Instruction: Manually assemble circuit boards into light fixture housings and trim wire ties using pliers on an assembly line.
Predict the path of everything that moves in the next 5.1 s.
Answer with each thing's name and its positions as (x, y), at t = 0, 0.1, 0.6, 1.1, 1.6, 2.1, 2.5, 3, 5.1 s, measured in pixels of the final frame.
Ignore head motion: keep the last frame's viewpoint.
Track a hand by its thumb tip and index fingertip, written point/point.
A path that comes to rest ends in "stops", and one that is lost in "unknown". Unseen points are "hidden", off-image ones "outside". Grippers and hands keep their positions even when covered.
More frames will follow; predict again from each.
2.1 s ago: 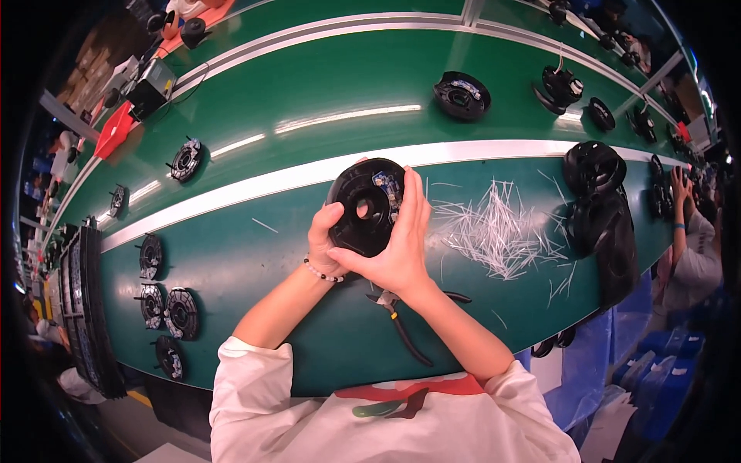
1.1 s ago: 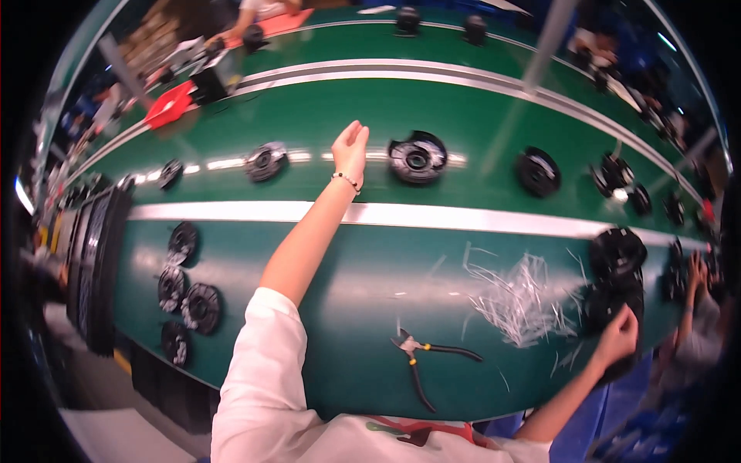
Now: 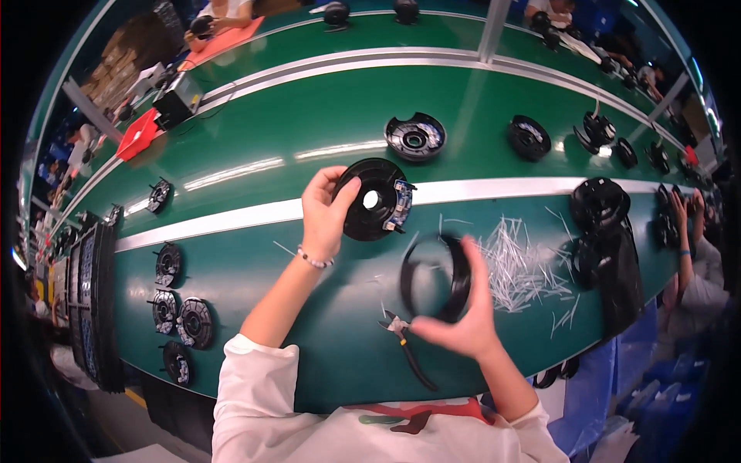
black disc with circuit board: (373, 199) (391, 216) (404, 244) (406, 240) (414, 235) (382, 147) (500, 136) stops
black plastic ring shell: (435, 281) (449, 241) (415, 242) (407, 238) (414, 233) (382, 145) (500, 136) stops
black disc with circuit board: (159, 196) (159, 196) (159, 196) (159, 196) (159, 196) (159, 196) (159, 196) (211, 180) (420, 209)
black plastic ring shell: (586, 262) (586, 262) (586, 262) (586, 262) (586, 262) (594, 248) (594, 261) (440, 321) (416, 218)
left hand: (356, 180)/(352, 169) (370, 201)/(366, 188) (373, 202)/(420, 211) (346, 206)/(416, 212) (385, 238)/(415, 214) (351, 135)/(365, 133) (317, 153)/(311, 148) (209, 187)/(196, 175) (371, 185)/(425, 188)
right hand: (416, 322)/(469, 243) (429, 276)/(487, 214) (395, 285)/(455, 212) (379, 282)/(450, 201) (376, 270)/(464, 218) (586, 252)/(609, 245) (616, 255)/(619, 251) (426, 355)/(429, 346) (385, 267)/(453, 183)

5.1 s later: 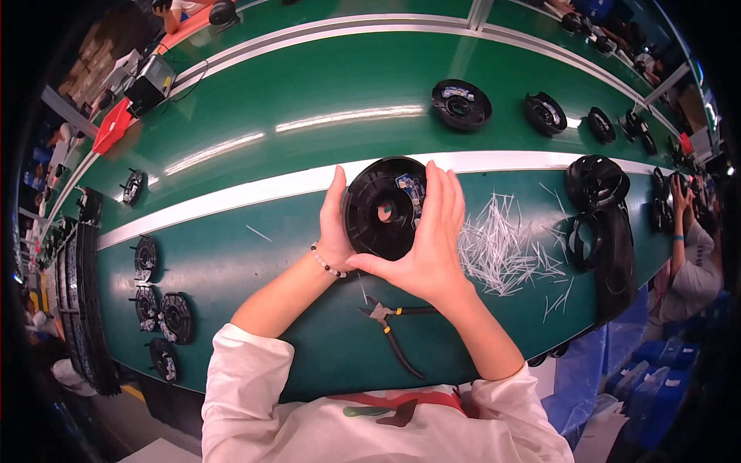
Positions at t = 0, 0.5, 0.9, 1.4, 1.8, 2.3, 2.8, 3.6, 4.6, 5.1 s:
black disc with circuit board: (386, 210) (374, 206) (420, 209) (382, 113) (366, 115) stops
black plastic ring shell: (388, 207) (375, 200) (405, 202) (379, 114) (366, 115) stops
black disc with circuit board: (176, 317) (176, 317) (176, 317) (176, 317) (176, 317) (184, 316) (268, 224) (358, 247) (361, 247) (364, 246)
black plastic ring shell: (585, 243) (585, 243) (585, 243) (590, 243) (590, 242) (415, 288) (405, 308) (369, 234) (378, 237) (369, 241)
left hand: (339, 162)/(403, 165) (326, 169)/(390, 167) (365, 189)/(392, 168) (333, 105)/(342, 103) (275, 150)/(272, 137) (189, 311)/(172, 277) (263, 231)/(256, 218) (319, 194)/(376, 196) (314, 205)/(375, 196) (332, 205)/(373, 199)
right hand: (356, 258)/(436, 161) (343, 237)/(411, 157) (351, 233)/(429, 170) (584, 252)/(596, 242) (597, 248)/(597, 248) (447, 324)/(449, 321) (426, 343)/(402, 269) (359, 289)/(410, 191) (367, 291)/(411, 187) (354, 293)/(400, 203)

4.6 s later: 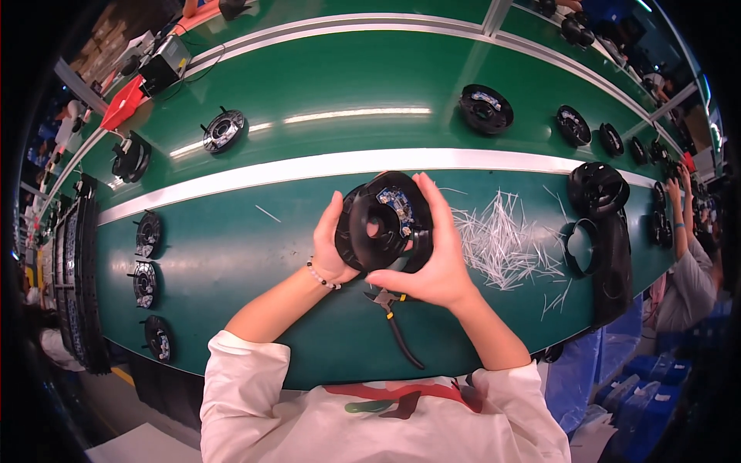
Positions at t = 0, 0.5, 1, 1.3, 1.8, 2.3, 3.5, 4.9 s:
black disc with circuit board: (376, 226) (377, 229) (376, 233) (368, 233) (402, 218) (427, 203) (435, 209) (438, 240)
black plastic ring shell: (391, 222) (379, 228) (375, 231) (367, 231) (402, 216) (428, 201) (436, 209) (439, 242)
left hand: (331, 187)/(391, 184) (347, 191)/(387, 190) (334, 179)/(400, 190) (328, 180)/(391, 196) (373, 198)/(406, 190) (400, 209)/(418, 174) (380, 171)/(402, 205) (421, 266)/(441, 229)
right hand: (377, 274)/(427, 177) (361, 279)/(416, 191) (362, 274)/(407, 177) (361, 279)/(388, 178) (363, 253)/(431, 179) (377, 235)/(451, 173) (437, 240)/(437, 222) (440, 265)/(448, 226)

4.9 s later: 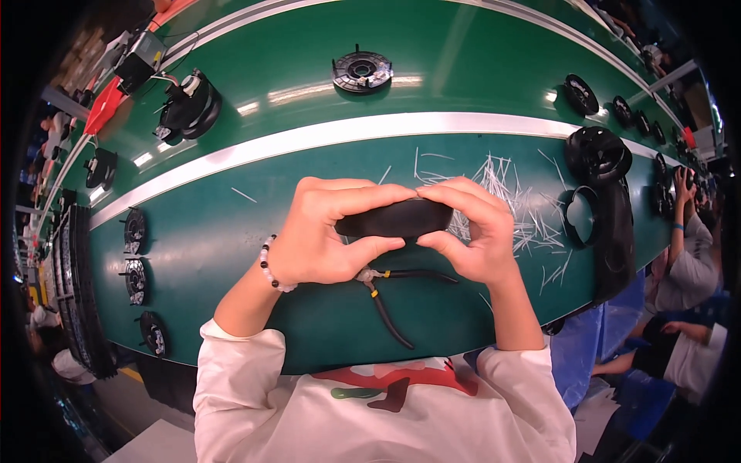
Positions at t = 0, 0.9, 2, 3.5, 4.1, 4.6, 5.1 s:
black disc with circuit board: (396, 215) (402, 236) (568, 79) (558, 61) stops
black plastic ring shell: (396, 218) (402, 231) (568, 79) (558, 61) stops
black disc with circuit board: (362, 72) (362, 72) (362, 72) (434, 90) (424, 124) (269, 141) (204, 164)
black plastic ring shell: (580, 216) (580, 216) (580, 216) (401, 320) (443, 145) (351, 147) (290, 152)
left hand: (392, 242)/(412, 199) (384, 229)/(380, 141) (529, 98)/(532, 94) (415, 86)/(408, 74) (381, 127)/(422, 121) (310, 98)/(391, 107) (290, 120)/(355, 121)
right hand: (416, 240)/(422, 195) (450, 245)/(465, 182) (565, 241)/(581, 235) (420, 343)/(379, 267) (406, 176)/(484, 121) (332, 209)/(424, 101) (304, 199)/(384, 99)

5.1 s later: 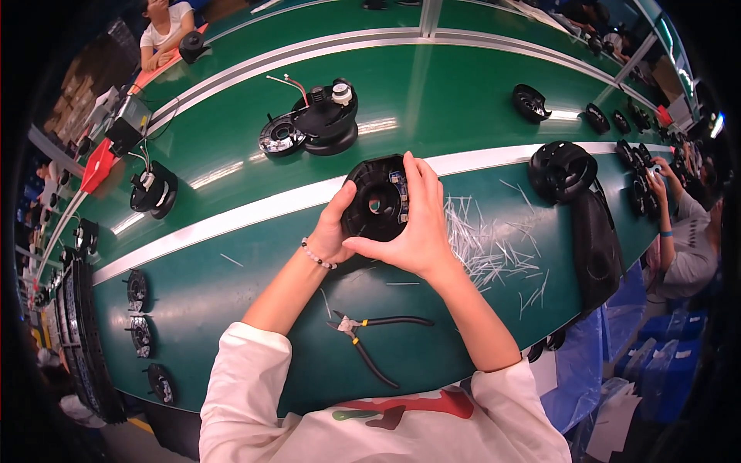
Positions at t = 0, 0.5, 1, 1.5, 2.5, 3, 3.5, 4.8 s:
black disc with circuit board: (377, 200) (396, 174) (414, 116) (367, 107) stops
black plastic ring shell: (379, 198) (397, 173) (413, 116) (367, 107) stops
black disc with circuit board: (281, 137) (281, 137) (281, 137) (281, 137) (281, 137) (281, 137) (281, 137) (344, 163)
black and yellow cutting pliers: (359, 331) (359, 331) (346, 333) (389, 55) (377, 77) (403, 36) (310, 75) (253, 39)
left hand: (342, 174)/(388, 173) (385, 146)/(404, 150) (418, 117)/(406, 112) (314, 109)/(306, 111) (350, 104)/(343, 110) (356, 152)/(348, 148) (334, 129)/(321, 110) (369, 150)/(369, 147)
right hand: (354, 241)/(414, 154) (368, 228)/(429, 170) (376, 378)/(358, 326) (420, 52)/(398, 36) (397, 70)/(380, 62) (426, 32)/(411, 20) (320, 58)/(295, 51) (268, 20)/(238, 11)

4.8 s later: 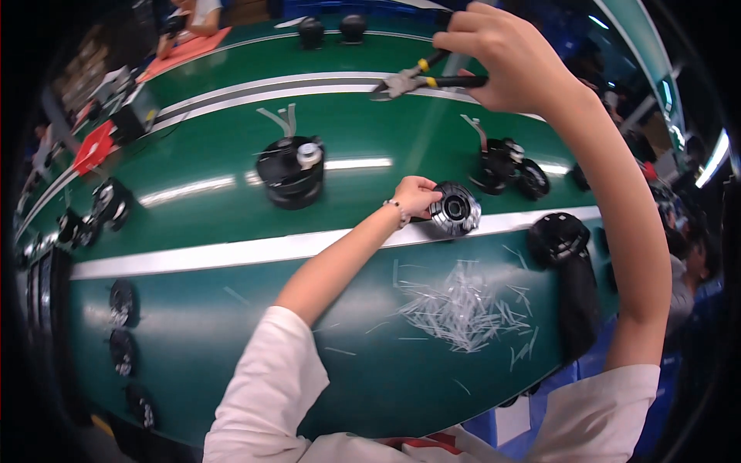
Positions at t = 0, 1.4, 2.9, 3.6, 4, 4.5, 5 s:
black disc with circuit board: (454, 210) (222, 347) (222, 347) (222, 347) (222, 347) (222, 347) (202, 345)
black housing with motor and wires: (111, 203) (111, 203) (289, 234) (323, 216) (309, 160) (344, 165) (344, 165)
black plastic ring shell: hidden hidden hidden hidden hidden (556, 241) (572, 225)
black and yellow cutting pliers: (426, 74) (415, 80) (370, 228) (444, 274) (352, 407) (349, 398) (349, 398)
left hand: (440, 197)/(436, 194) (325, 154)/(325, 157) (283, 259)/(297, 245) (314, 243)/(320, 225) (304, 167)/(314, 168) (238, 249)/(247, 238) (200, 331)/(186, 303)
right hand: (482, 81)/(465, 56) (422, 93)/(411, 74) (392, 254)/(403, 217) (444, 292)/(458, 273) (368, 416)/(366, 391) (561, 244)/(571, 230) (589, 231)/(591, 221)

